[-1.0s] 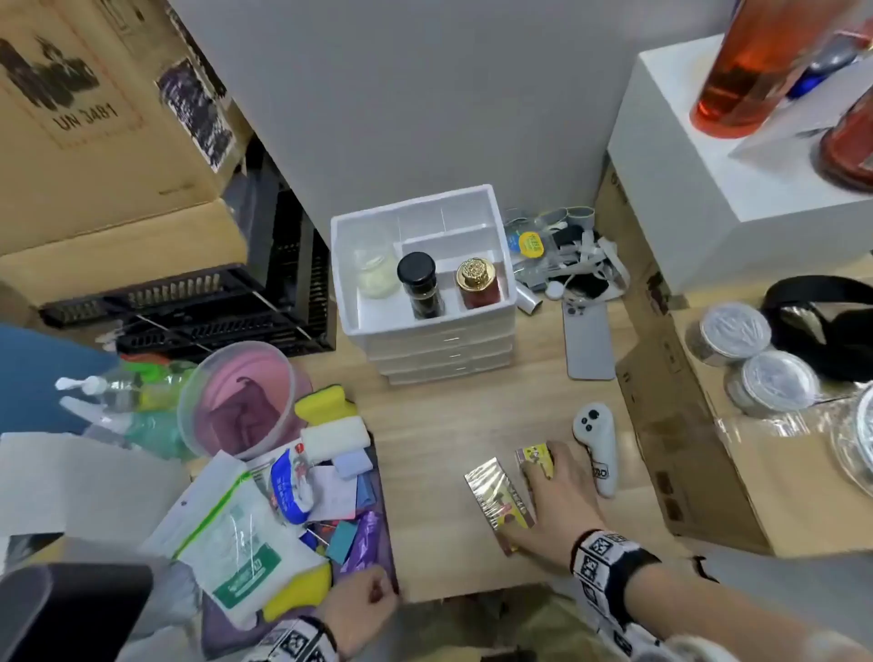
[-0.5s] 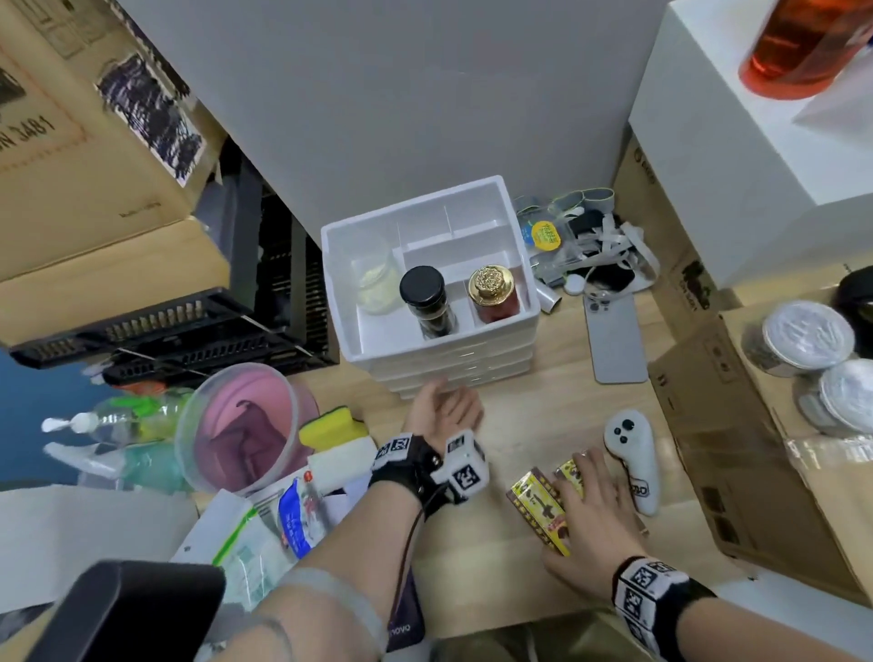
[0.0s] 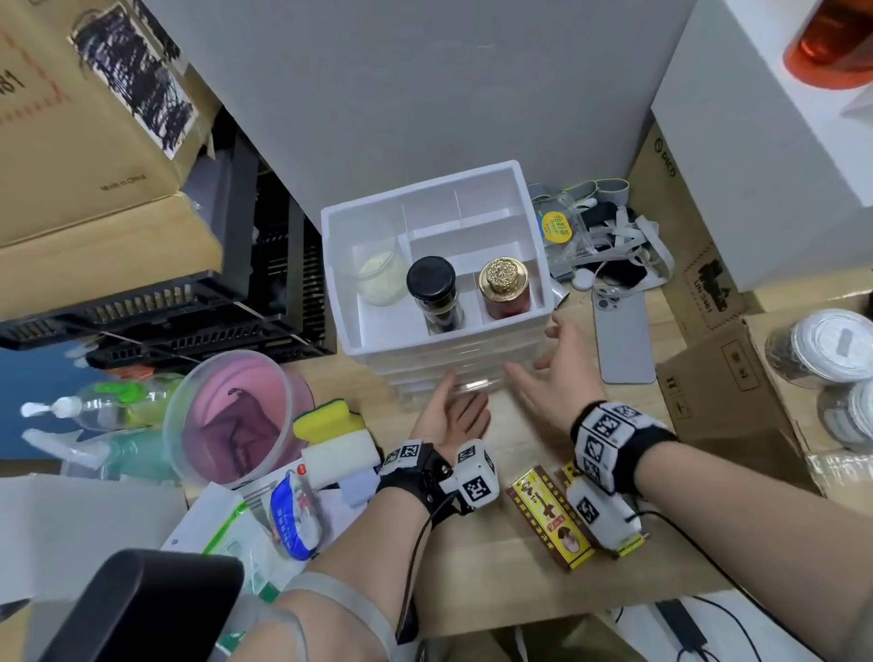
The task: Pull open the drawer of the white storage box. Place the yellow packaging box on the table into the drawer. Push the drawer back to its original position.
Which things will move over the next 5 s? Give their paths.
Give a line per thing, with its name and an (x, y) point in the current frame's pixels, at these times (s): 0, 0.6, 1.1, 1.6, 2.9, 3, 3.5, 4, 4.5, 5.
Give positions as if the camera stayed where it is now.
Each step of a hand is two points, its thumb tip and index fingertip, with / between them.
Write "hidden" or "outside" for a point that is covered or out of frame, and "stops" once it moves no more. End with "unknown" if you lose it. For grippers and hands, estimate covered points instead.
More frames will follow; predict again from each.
clear plastic drawer: (461, 386) (475, 408) (474, 416) stops
yellow packaging box twin pack: (572, 513) (572, 513) (572, 513) (553, 498) (497, 491) (475, 450) (465, 393) (464, 408) stops
left hand: (460, 372)/(467, 383) (474, 439)/(481, 438) (469, 452)/(475, 462) (448, 455)/(448, 466) (448, 457)/(422, 451) (445, 460)/(423, 450) (445, 454)/(420, 453) (444, 454)/(420, 459) (446, 456)/(420, 462) (445, 469)/(389, 404)
right hand: (506, 365)/(549, 314) (500, 349)/(525, 314) (521, 409)/(547, 385) (531, 540)/(561, 484) (491, 559)/(495, 472) (463, 507)/(481, 437) (434, 412)/(485, 378) (472, 443)/(493, 397) (488, 428)/(497, 397) (501, 407)/(534, 362)

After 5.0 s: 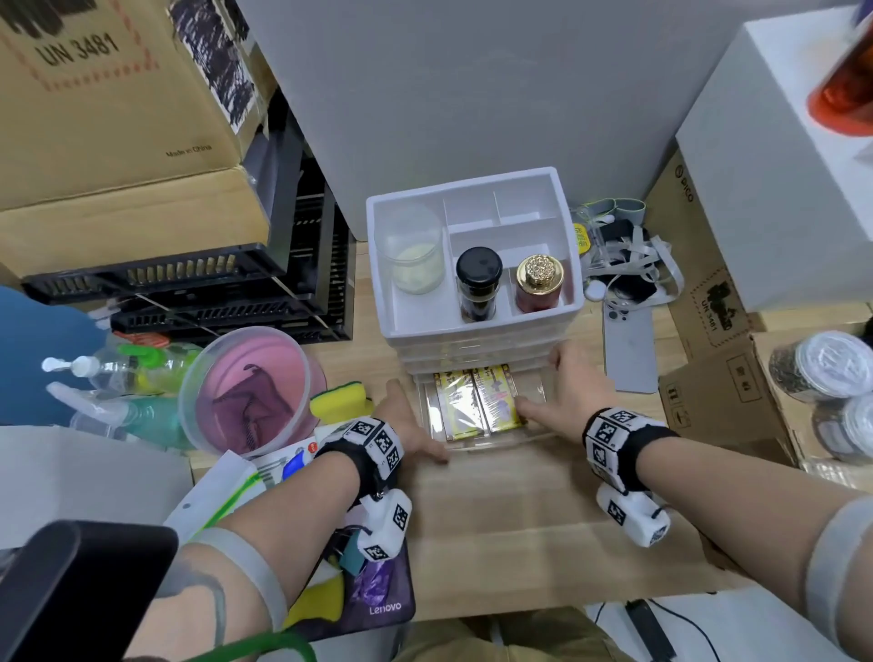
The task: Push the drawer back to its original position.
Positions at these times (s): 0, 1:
left hand: (457, 456)/(403, 392) (444, 449)/(410, 373)
right hand: (515, 402)/(548, 362) (516, 434)/(546, 348)

